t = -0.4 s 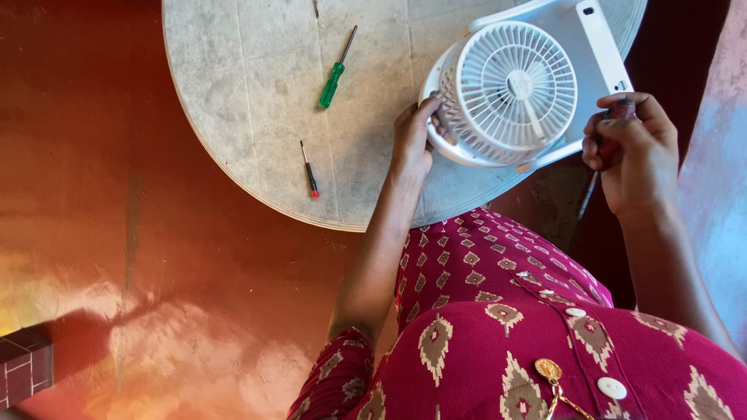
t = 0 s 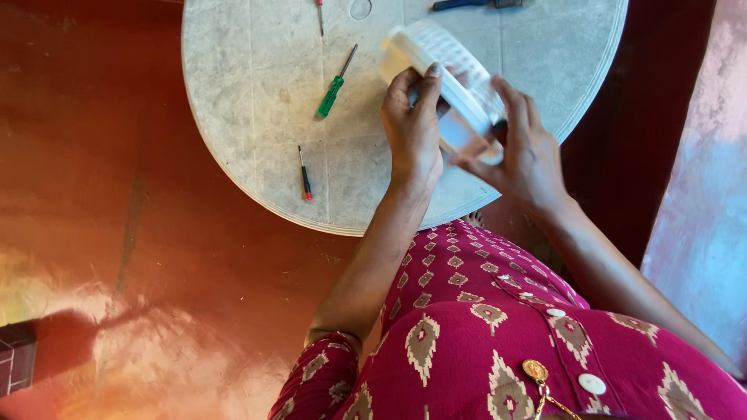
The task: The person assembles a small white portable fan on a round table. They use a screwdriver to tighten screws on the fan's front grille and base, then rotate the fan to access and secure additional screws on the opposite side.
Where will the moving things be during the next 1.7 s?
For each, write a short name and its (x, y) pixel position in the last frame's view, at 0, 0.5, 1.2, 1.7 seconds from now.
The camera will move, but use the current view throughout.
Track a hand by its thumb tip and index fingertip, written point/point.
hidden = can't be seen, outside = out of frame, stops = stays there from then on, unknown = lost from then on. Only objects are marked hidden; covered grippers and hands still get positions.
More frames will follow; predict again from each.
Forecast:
small white portable fan: (449, 91) (424, 93) (438, 90) (426, 85)
screwdriver with dark red handle: (495, 131) (473, 34) (518, 51) hidden
left hand: (434, 74)/(439, 74) (397, 64)/(383, 44) (412, 70)/(392, 35) (378, 88)/(345, 55)
right hand: (453, 162)/(501, 84) (452, 76)/(440, 15) (475, 48)/(474, 3) (439, 122)/(434, 76)

